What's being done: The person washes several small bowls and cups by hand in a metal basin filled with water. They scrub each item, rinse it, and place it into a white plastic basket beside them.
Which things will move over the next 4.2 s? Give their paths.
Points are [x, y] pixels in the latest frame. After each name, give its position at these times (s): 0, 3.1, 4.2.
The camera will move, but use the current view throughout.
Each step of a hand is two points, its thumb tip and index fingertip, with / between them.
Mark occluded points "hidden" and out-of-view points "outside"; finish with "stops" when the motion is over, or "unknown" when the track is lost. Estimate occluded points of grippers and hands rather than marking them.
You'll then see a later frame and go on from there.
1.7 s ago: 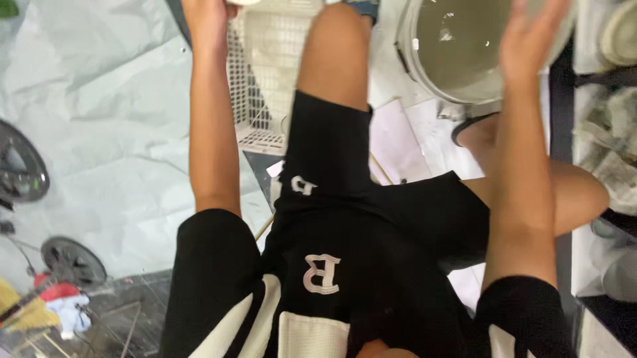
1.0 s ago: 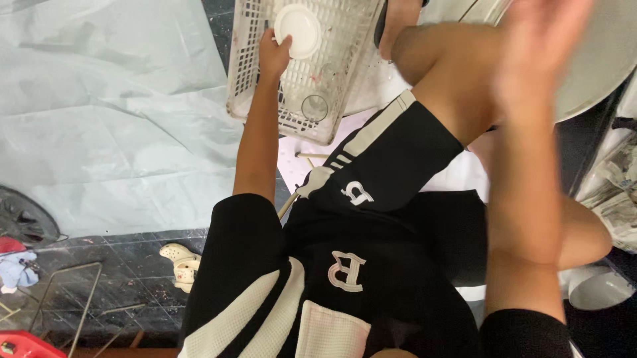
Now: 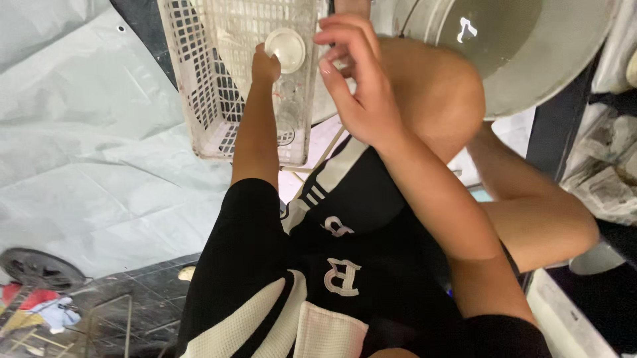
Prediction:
left hand: [277, 49]/[265, 34] outside outside
right hand: [325, 64]/[322, 47] [599, 30]/[602, 33] [487, 6]/outside

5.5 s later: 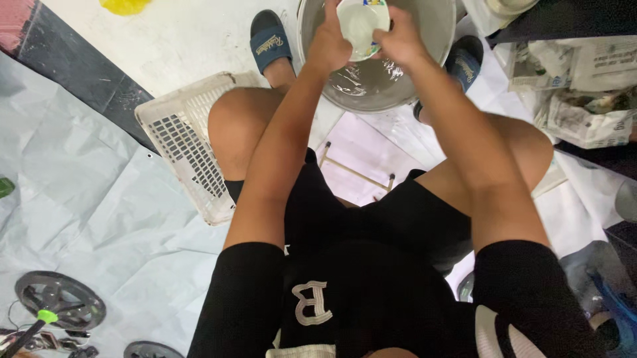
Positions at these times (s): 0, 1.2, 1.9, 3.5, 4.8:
left hand: [349, 33]/[342, 1] [342, 45]/[333, 6] [340, 33]/outside [346, 40]/[348, 2] [349, 21]/[338, 12]
right hand: [373, 31]/[370, 14] [374, 37]/[380, 22] [374, 28]/[373, 8] [391, 20]/[388, 5] [381, 21]/[377, 17]

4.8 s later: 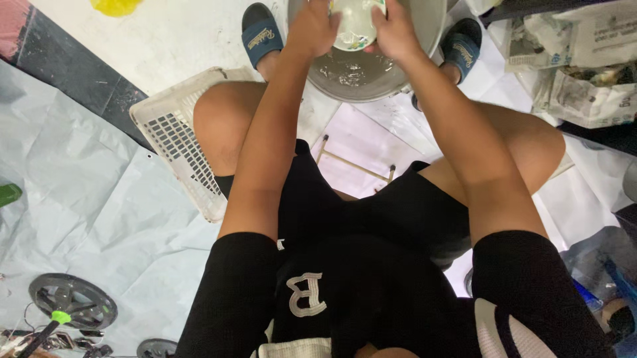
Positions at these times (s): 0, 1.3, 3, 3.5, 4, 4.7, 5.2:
left hand: [341, 10]/[330, 2] [337, 32]/[333, 7] [338, 41]/[331, 12] [335, 38]/[335, 10] [339, 30]/[323, 5] [343, 29]/[336, 10] [337, 15]/[337, 5]

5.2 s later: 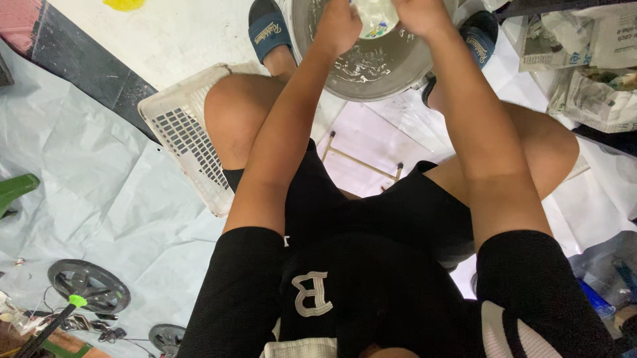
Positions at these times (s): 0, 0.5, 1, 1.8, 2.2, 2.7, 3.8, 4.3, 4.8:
small bowl with blue and yellow pattern: [374, 14] hidden hidden [368, 20] [366, 12] [378, 11] [378, 8] [378, 0] hidden
left hand: [354, 6]/outside [349, 4]/[347, 6] [348, 30]/outside [344, 24]/outside [345, 16]/outside [357, 13]/outside [361, 17]/outside [357, 17]/outside [356, 26]/outside

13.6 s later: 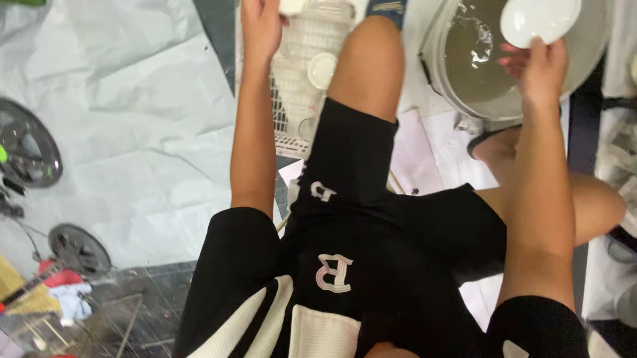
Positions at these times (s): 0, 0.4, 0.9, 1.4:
small bowl with blue and yellow pattern: [292, 5] [287, 62] [321, 67] [318, 68]
plain white shallow bowl: [539, 17] [542, 12] [509, 46] [490, 55]
left hand: outside [281, 69]/[275, 66] [313, 67]/[301, 64] [310, 69]/[301, 66]
right hand: [538, 40]/[528, 31] [540, 42]/[534, 32] [512, 67]/[505, 63] [497, 72]/[490, 68]

